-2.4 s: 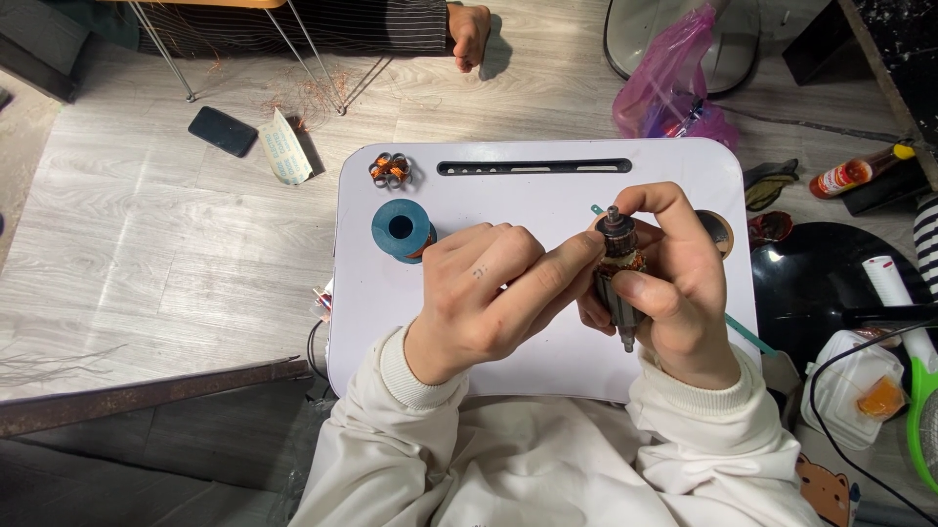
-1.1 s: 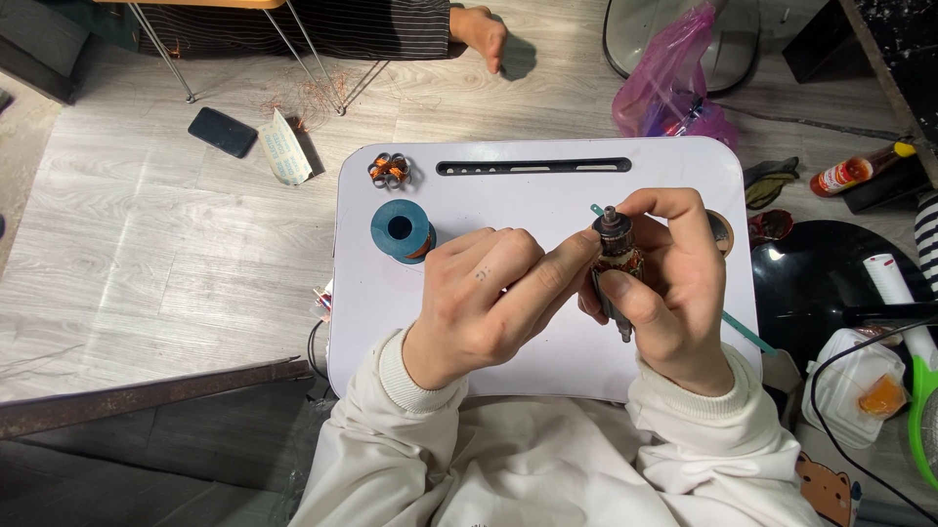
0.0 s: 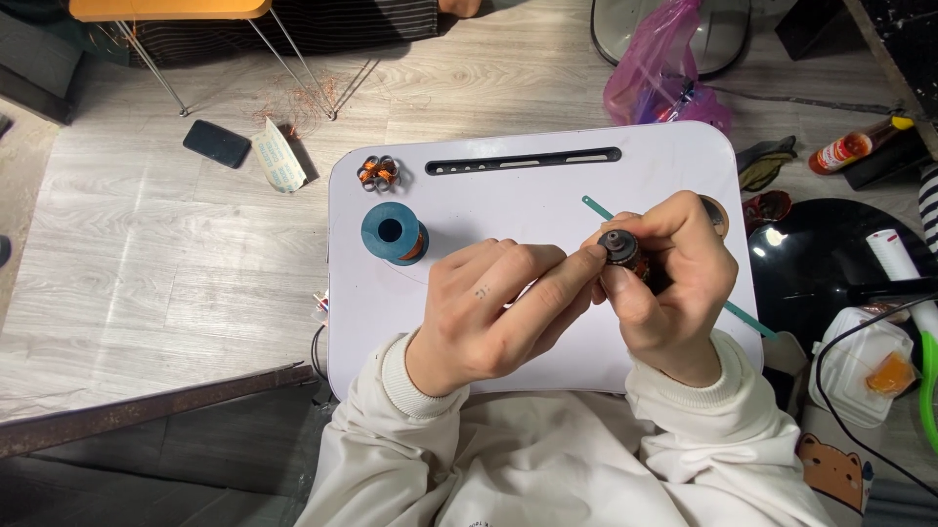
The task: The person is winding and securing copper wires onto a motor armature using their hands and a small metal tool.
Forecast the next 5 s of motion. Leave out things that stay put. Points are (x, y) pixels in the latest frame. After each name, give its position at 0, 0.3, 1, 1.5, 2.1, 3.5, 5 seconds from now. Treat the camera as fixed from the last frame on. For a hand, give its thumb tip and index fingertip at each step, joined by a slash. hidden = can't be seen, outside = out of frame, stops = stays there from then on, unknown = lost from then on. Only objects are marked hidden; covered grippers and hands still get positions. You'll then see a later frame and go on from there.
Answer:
motor armature: (623, 256) (620, 274) (605, 265) (614, 273) (603, 272) (620, 268) (605, 243)
thin copper wire: (601, 258) (601, 259) (573, 242) (589, 243) (570, 231) (542, 259) (560, 221)
left hand: (582, 242)/(598, 250) (579, 246)/(597, 249) (538, 226)/(565, 231) (548, 246)/(579, 229) (546, 235)/(552, 221) (572, 339)/(582, 180) (544, 222)/(544, 213)
right hand: (616, 263)/(627, 242) (627, 273)/(607, 249) (628, 246)/(572, 240) (639, 262)/(584, 247) (620, 283)/(563, 241) (558, 257)/(557, 265) (614, 221)/(587, 181)

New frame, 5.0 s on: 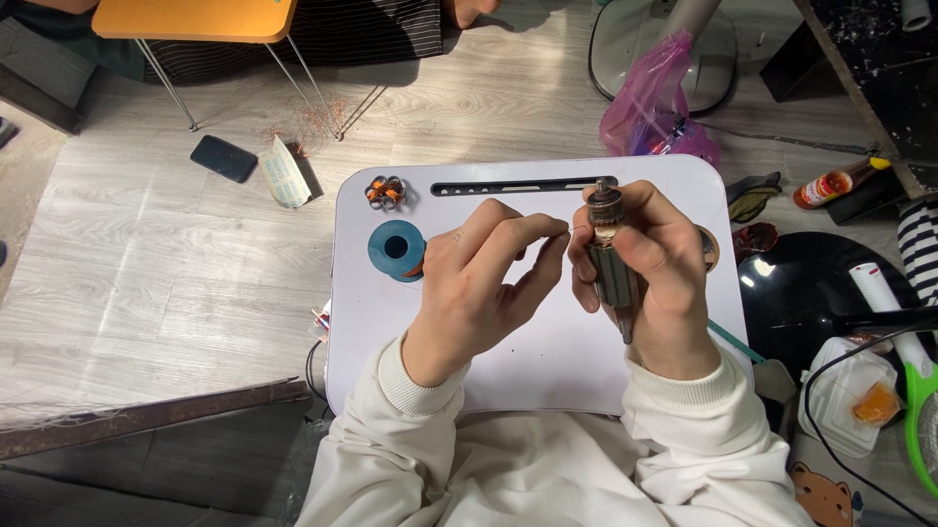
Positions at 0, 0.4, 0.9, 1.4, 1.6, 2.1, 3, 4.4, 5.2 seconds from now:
motor armature: (611, 256) (601, 272) (607, 273) (601, 274) (602, 276) (608, 277) (601, 274) stops
left hand: (555, 236)/(557, 226) (561, 238)/(558, 228) (565, 245)/(566, 234) (568, 243)/(570, 232) (566, 241)/(567, 231) (565, 244)/(566, 234) (565, 245)/(564, 232) (558, 230)/(575, 240) (559, 233)/(578, 240)
right hand: (620, 236)/(595, 199) (628, 234)/(582, 222) (632, 232)/(588, 241) (628, 234)/(591, 241) (628, 232)/(587, 245) (628, 223)/(581, 243) (626, 242)/(581, 251) (617, 255)/(589, 259) (612, 258)/(582, 250)

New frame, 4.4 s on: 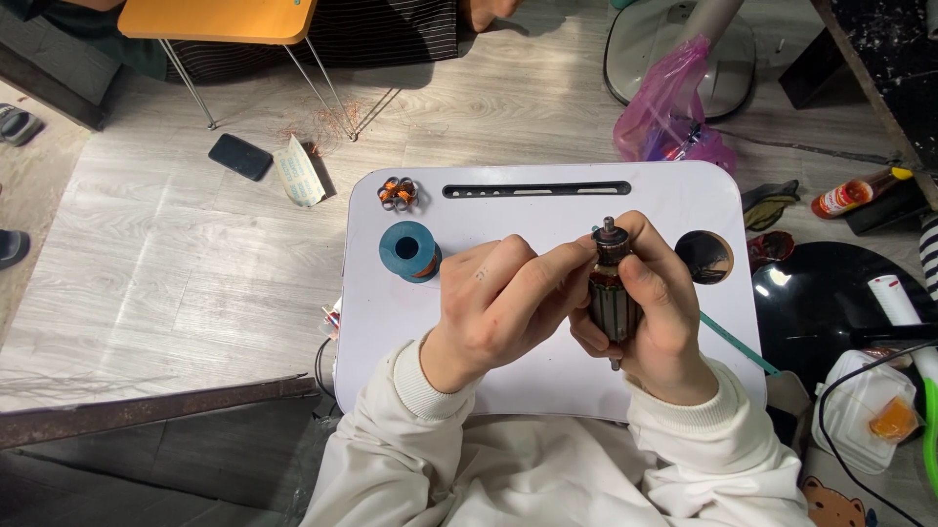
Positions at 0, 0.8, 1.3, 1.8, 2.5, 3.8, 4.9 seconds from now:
thin copper wire: (594, 250) (596, 254) (592, 256) (601, 264) (622, 280) (628, 288) (618, 283)
left hand: (571, 236)/(588, 245) (572, 238)/(591, 246) (577, 240)/(588, 246) (585, 249)/(597, 259) (605, 270)/(623, 272) (604, 268)/(628, 278) (604, 259)/(612, 274)
right hand: (630, 261)/(601, 264) (626, 264)/(595, 255) (620, 254)/(572, 242) (612, 265)/(578, 248) (624, 282)/(592, 279) stops

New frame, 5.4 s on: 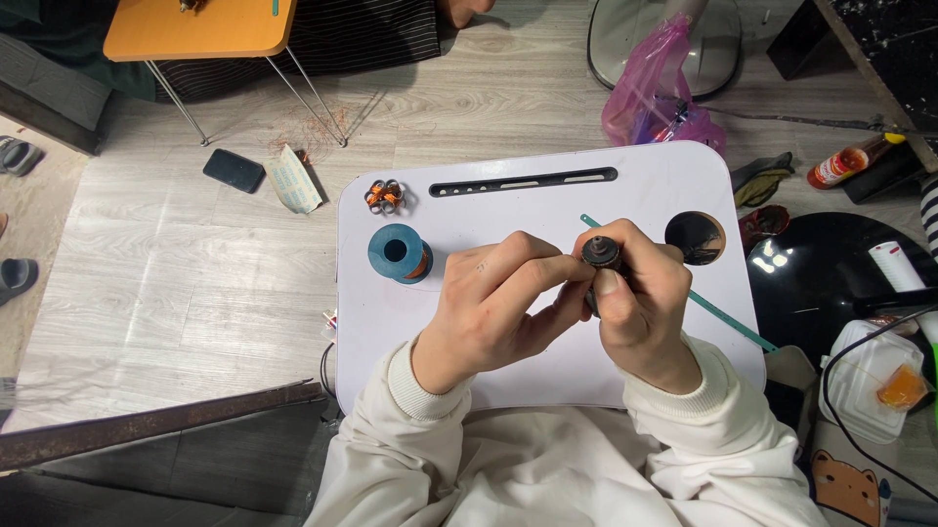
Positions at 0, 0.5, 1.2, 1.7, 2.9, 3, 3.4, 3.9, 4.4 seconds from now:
thin copper wire: (592, 275) (588, 278) (591, 277) (596, 276) (584, 265) (586, 265) (591, 264) (582, 264) (573, 266)
left hand: (580, 257)/(589, 268) (580, 263)/(588, 271) (580, 260)/(591, 271) (578, 259)/(595, 269) (568, 246)/(582, 254) (570, 249)/(584, 255) (572, 252)/(593, 249) (564, 246)/(580, 253) (550, 241)/(571, 249)
right hand: (600, 273)/(579, 273) (597, 275)/(576, 275) (599, 276)/(577, 273) (602, 275)/(579, 273) (608, 266)/(564, 241) (608, 267)/(567, 238) (605, 267)/(565, 246) (604, 259)/(570, 230) (601, 274)/(571, 211)

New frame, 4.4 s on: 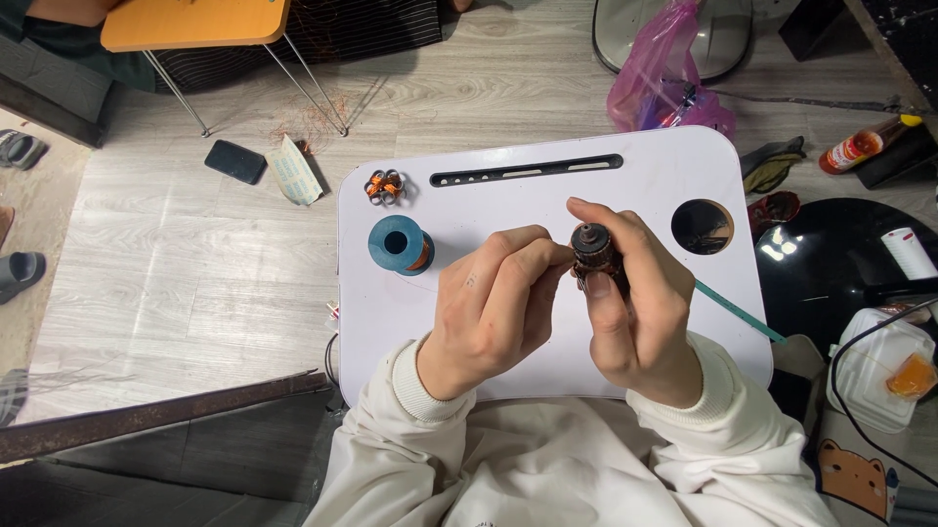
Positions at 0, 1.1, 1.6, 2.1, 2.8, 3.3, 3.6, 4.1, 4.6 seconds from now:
motor armature: (594, 258) (604, 265) (653, 268) (658, 286) (660, 305) (674, 316) (679, 302) (677, 315) (668, 321)
thin copper wire: (572, 261) (572, 257) (588, 266) (585, 264) (592, 279) (593, 283) (589, 281) (596, 288) (599, 293)
left hand: (547, 236)/(569, 243) (559, 238)/(569, 244) (572, 253)/(583, 264) (569, 258)/(580, 258) (575, 268)/(581, 277) (573, 271)/(584, 279) (562, 267)/(577, 274) (570, 274)/(585, 281) (584, 292)/(584, 282)
right hand: (600, 269)/(569, 204) (597, 269)/(570, 233) (595, 268)/(582, 269) (604, 264)/(604, 265) (599, 273)/(608, 284) (607, 281)/(609, 283) (615, 287)/(614, 272) (598, 289)/(607, 283) (607, 295)/(617, 285)

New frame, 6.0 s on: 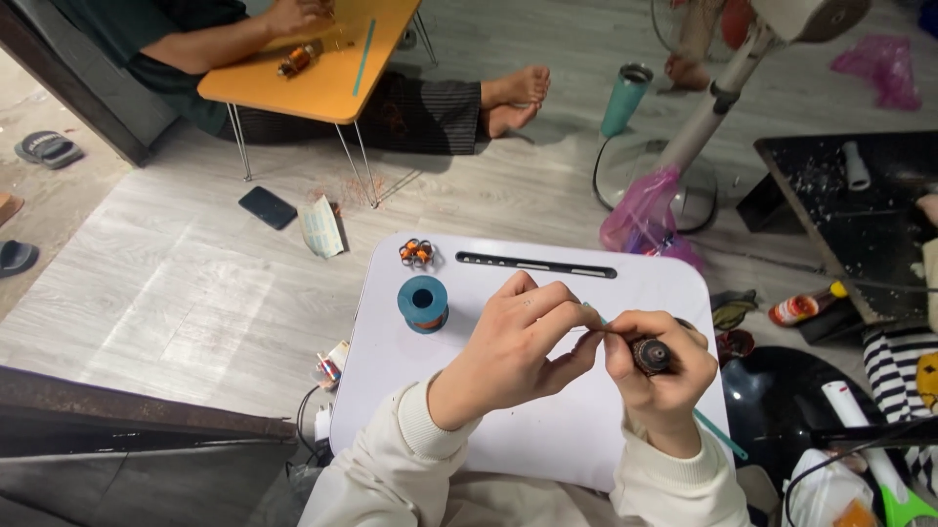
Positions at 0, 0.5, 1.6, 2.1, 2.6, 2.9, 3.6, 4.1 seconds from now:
motor armature: (651, 354) (656, 344) (612, 325) stops
thin copper wire: (605, 329) (611, 322) (593, 297) (591, 299) (594, 302) stops
left hand: (593, 323)/(603, 321) (593, 320)/(605, 318) (575, 293)/(587, 289) (574, 294)/(588, 289) (578, 296)/(589, 290) (581, 298)/(591, 292) (583, 298)/(597, 294) (582, 298)/(599, 294)
right hand: (606, 330)/(612, 333) (615, 324)/(618, 327) (623, 325)/(599, 278) (623, 333)/(590, 288) (626, 334)/(597, 293) (630, 325)/(601, 298) (620, 317)/(589, 326) (625, 328)/(578, 313)

